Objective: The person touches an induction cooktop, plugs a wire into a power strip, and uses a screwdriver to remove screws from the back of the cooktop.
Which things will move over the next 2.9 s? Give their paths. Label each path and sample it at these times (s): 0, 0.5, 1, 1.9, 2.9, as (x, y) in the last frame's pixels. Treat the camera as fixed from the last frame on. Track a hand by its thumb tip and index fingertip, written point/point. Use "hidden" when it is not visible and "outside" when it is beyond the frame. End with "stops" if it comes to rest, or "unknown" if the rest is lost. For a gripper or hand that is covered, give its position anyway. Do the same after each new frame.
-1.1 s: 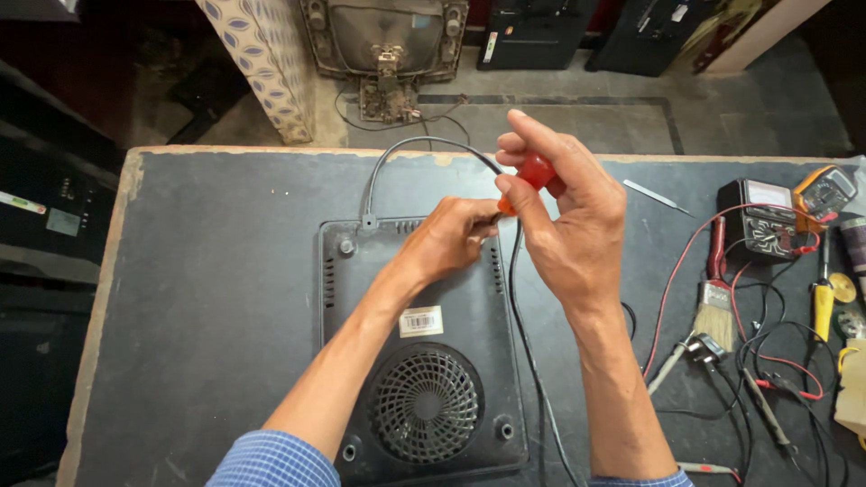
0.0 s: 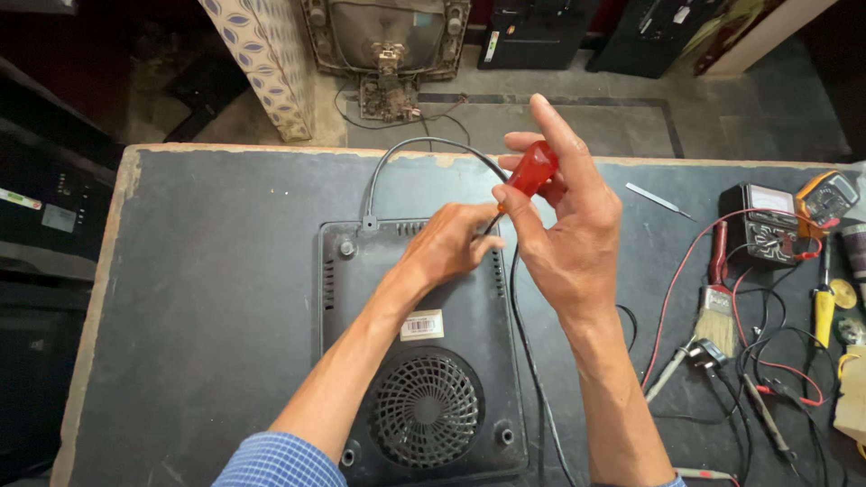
red-handled screwdriver: (522, 183) (547, 172) (832, 366) (626, 351) (445, 228)
left hand: (501, 244)/(503, 214) (447, 247)/(479, 202) (594, 324)/(585, 311) (362, 252)/(355, 231) (344, 246)/(341, 239)
right hand: (501, 189)/(538, 106) (536, 175)/(591, 92) (817, 368)/outside (630, 354)/(730, 317) (461, 235)/(506, 167)

